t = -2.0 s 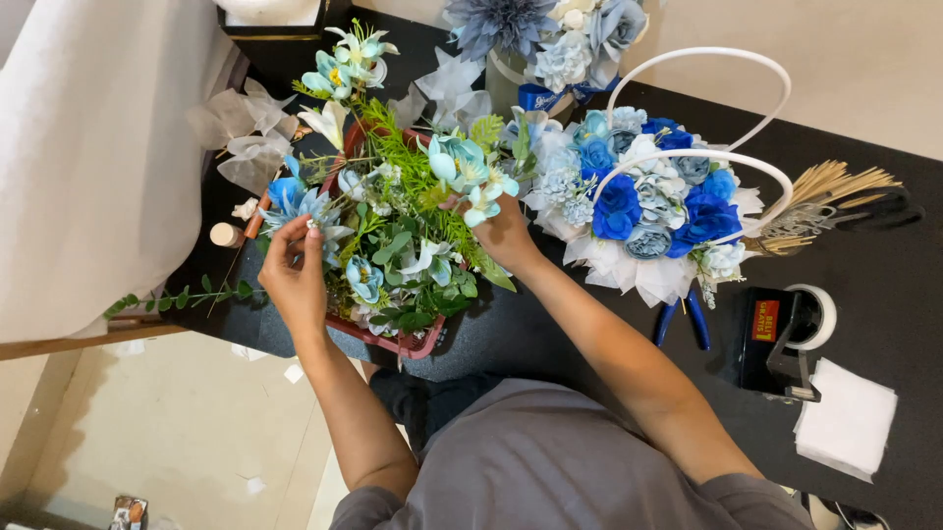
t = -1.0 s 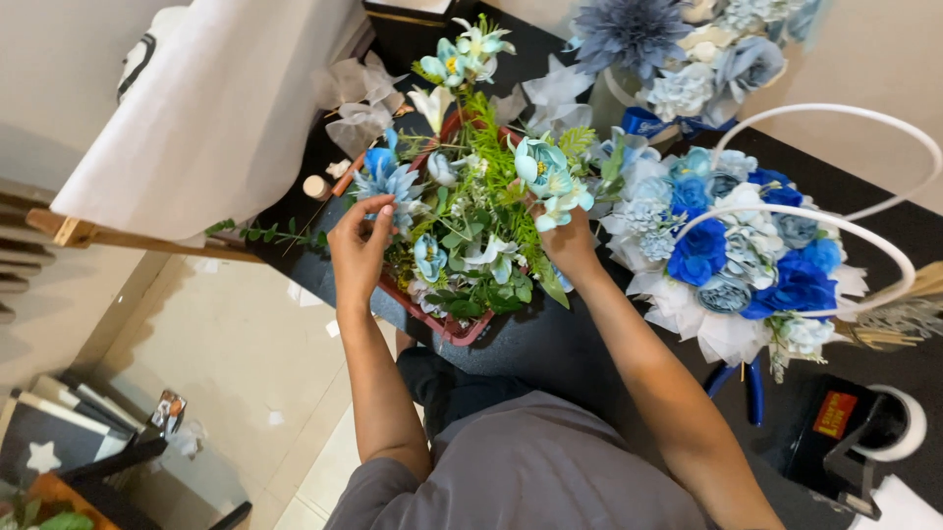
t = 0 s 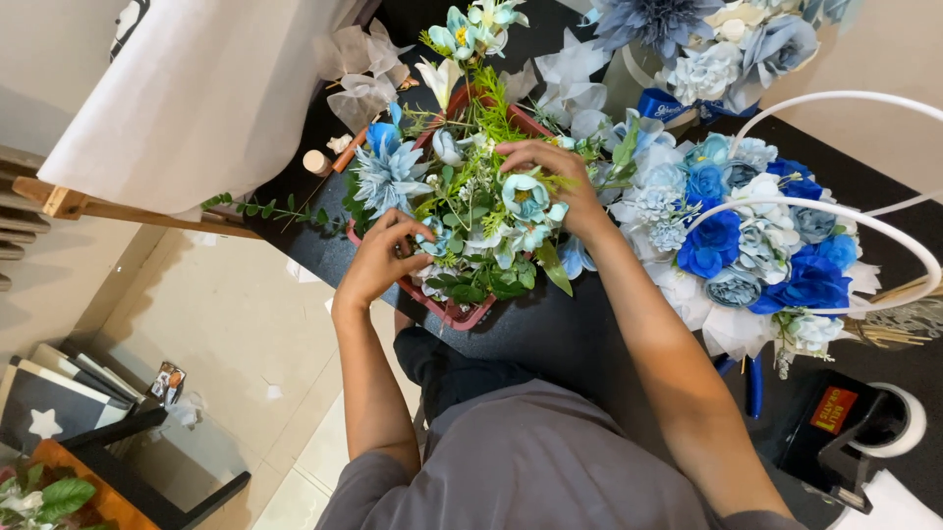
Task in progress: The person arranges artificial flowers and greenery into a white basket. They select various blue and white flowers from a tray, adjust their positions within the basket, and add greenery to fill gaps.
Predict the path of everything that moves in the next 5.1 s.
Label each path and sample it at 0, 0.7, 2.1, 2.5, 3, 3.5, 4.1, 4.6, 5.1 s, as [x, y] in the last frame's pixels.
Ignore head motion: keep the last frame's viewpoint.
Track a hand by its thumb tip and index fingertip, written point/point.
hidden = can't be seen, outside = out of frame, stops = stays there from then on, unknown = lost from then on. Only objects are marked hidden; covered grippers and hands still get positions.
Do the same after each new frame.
mint blue flower cluster: [528, 209] [510, 154] stops
white calla lily stem: hidden hidden hidden hidden [500, 212] [505, 180] [460, 196] [449, 216] [460, 205]
small blue blossom: [435, 236] [395, 258] hidden hidden hidden hidden hidden hidden hidden
greenery bunch with yellow buds: [501, 274] [501, 274] [482, 260] [500, 235] [563, 193] [510, 263] [510, 263] [506, 264] [496, 249]
left hand: [429, 262]/[434, 238] [395, 272]/[390, 263] [363, 218]/[365, 222] [368, 218]/[369, 223] [367, 218]/[367, 221] [369, 220]/[370, 223] [441, 228]/[415, 194] [414, 199]/[402, 178] [397, 221]/[336, 168]
right hand: [508, 179]/[503, 168] [518, 165]/[496, 166] [496, 248]/[483, 248] [478, 266]/[464, 263] [512, 207]/[512, 206] [538, 167]/[541, 164] [466, 191]/[465, 165] [518, 251]/[505, 242] [504, 215]/[512, 212]

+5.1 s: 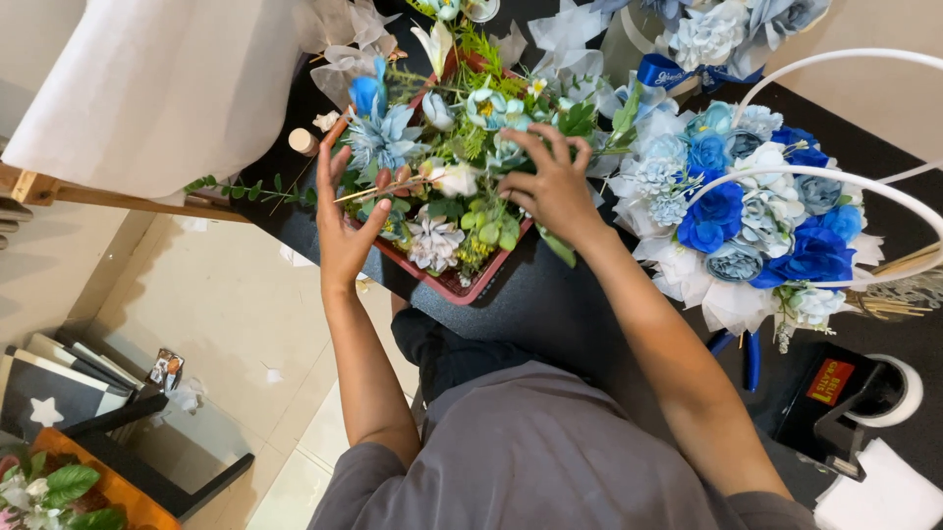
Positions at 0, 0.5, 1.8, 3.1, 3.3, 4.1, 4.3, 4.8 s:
mint blue flower cluster: [497, 112] [475, 74] [479, 47] [486, 115] stops
mint blue flower sprig with buds: hidden hidden hidden [569, 131] [569, 131] [566, 127] [530, 153] [527, 173]
white calla lily stem: [452, 180] [446, 164] [444, 143] [457, 177] stops
greenery bunch with yellow buds: [491, 225] [485, 154] [523, 115] [480, 247] stops
left hand: [387, 198]/[320, 142] [423, 217]/[402, 174] [395, 221]/[395, 171] [405, 234]/[411, 187] [409, 242]/[417, 193] [418, 211]/[392, 152] [407, 200]/[377, 151] [411, 188]/[400, 154]
right hand: [499, 190]/[507, 187] [519, 132]/[518, 130] [530, 116]/[536, 119] [505, 225]/[491, 221] [507, 235]/[492, 230] [554, 174]/[554, 149] [507, 210]/[502, 182] [508, 226]/[497, 214]

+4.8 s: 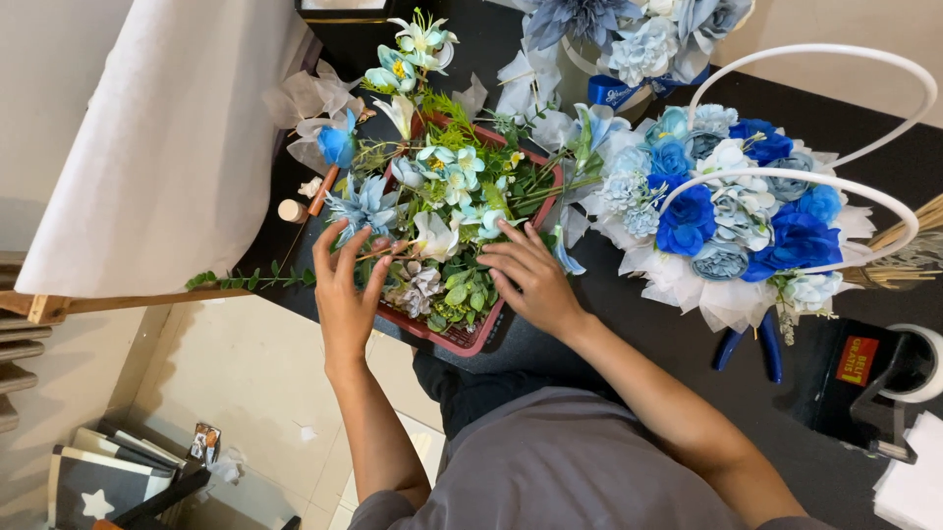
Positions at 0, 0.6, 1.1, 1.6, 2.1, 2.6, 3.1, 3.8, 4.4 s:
mint blue flower cluster: [451, 171] [451, 171] [451, 171] [451, 171] [451, 171] [411, 184] [400, 179] stops
mint blue flower sprig with buds: [494, 219] [498, 204] [527, 192] [505, 177] stops
left hand: [386, 254]/[369, 225] [377, 258]/[356, 225] [375, 257]/[361, 228] [366, 255]/[354, 226] [345, 258]/[342, 237] [335, 259]/[334, 238] [359, 257]/[353, 237] [311, 263]/[312, 247] [294, 252]/[297, 236]
right hand: [487, 270]/[473, 261] [512, 235]/[525, 204] [533, 231]/[550, 209] [530, 217]/[522, 203] [494, 166]/[478, 155] [445, 219]/[436, 220] [482, 164]/[471, 157] [420, 212]/[401, 187] [473, 213]/[466, 213]

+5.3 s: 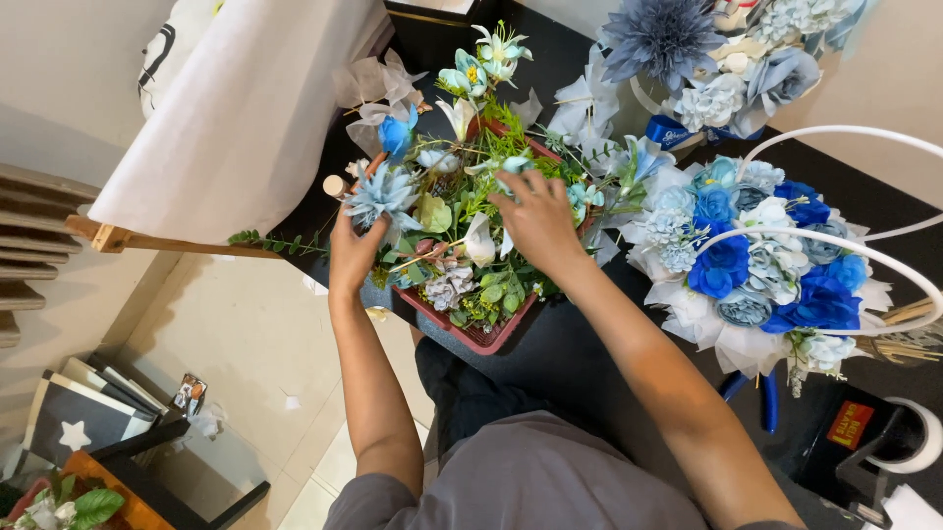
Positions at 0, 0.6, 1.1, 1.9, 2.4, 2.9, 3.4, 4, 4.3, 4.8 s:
mint blue flower cluster: [514, 174] [539, 163] hidden hidden [514, 186] stops
light blue spiky dahlia: [382, 199] [372, 211] [376, 211] [374, 218] [412, 216] stops
dusty blue peony: [436, 159] [436, 159] [436, 159] [449, 170] [534, 188] [575, 195] [505, 143] [485, 140] stops
broad green leaf sprig: [433, 213] [433, 213] [433, 213] [433, 213] [433, 213] [433, 213] [433, 213] [447, 227] [490, 190] [533, 166]
left hand: [388, 215]/[368, 193] [375, 225]/[358, 204] [378, 231]/[365, 210] [376, 234]/[362, 214] [400, 224]/[406, 217] [405, 216]/[395, 183] [424, 273]/[410, 262] [422, 263]/[400, 220] [423, 257]/[395, 212] [399, 240]/[392, 210]
right hand: [504, 207]/[491, 202] [517, 187]/[535, 180] [495, 191]/[516, 191] [462, 182]/[467, 185] [548, 212]/[542, 212] [589, 217]/[587, 219] [517, 165]/[513, 170] [464, 222]/[460, 218] [525, 190]/[519, 189] [542, 186]/[541, 176]

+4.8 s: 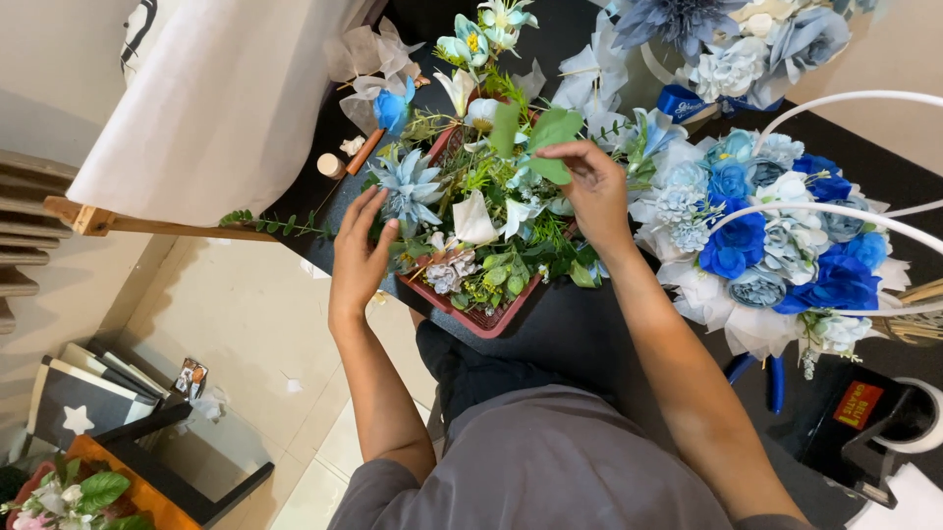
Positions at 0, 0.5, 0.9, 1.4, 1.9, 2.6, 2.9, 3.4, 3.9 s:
mint blue flower sprig with buds: hidden hidden hidden hidden [577, 191] [590, 190] [631, 180] [615, 178] [586, 183]
broad green leaf sprig: [538, 141] [528, 162] [523, 115] stops
left hand: [396, 221]/[389, 189] [386, 214]/[385, 187] [388, 211]/[389, 186] [389, 209]/[388, 184] [378, 213]/[378, 188] [382, 209]/[382, 184] [370, 205]/[372, 181] [365, 213]/[368, 190] [369, 217]/[369, 193]
right hand: [547, 163]/[547, 152] [568, 180]/[560, 174] [556, 174]/[520, 154] [546, 190]/[542, 184] [591, 202]/[600, 178] [585, 216]/[621, 174] [605, 214]/[638, 184] [592, 205]/[617, 185] [580, 214]/[600, 198]

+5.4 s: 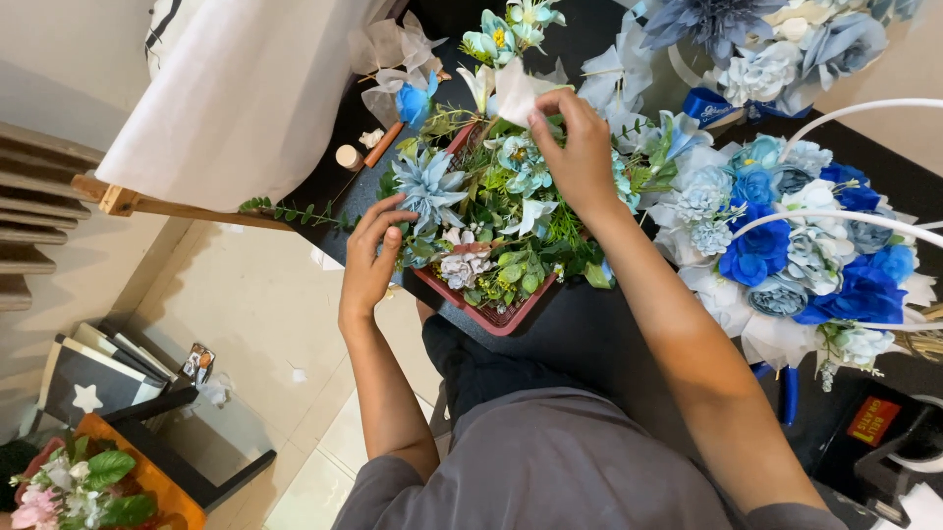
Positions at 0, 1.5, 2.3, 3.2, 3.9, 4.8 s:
light blue spiky dahlia: [427, 188] [427, 188] [429, 187] [534, 129] [515, 233] [520, 228]
left hand: [396, 226]/[419, 218] [395, 214]/[406, 210] [381, 216]/[381, 196] [373, 211]/[379, 198] [400, 192]/[406, 184] [385, 196]/[394, 190]
right hand: [531, 115]/[532, 116] [544, 192]/[552, 175] [459, 201]/[456, 175] [572, 142]/[566, 143] [556, 220]/[544, 220] [607, 166]/[589, 156]

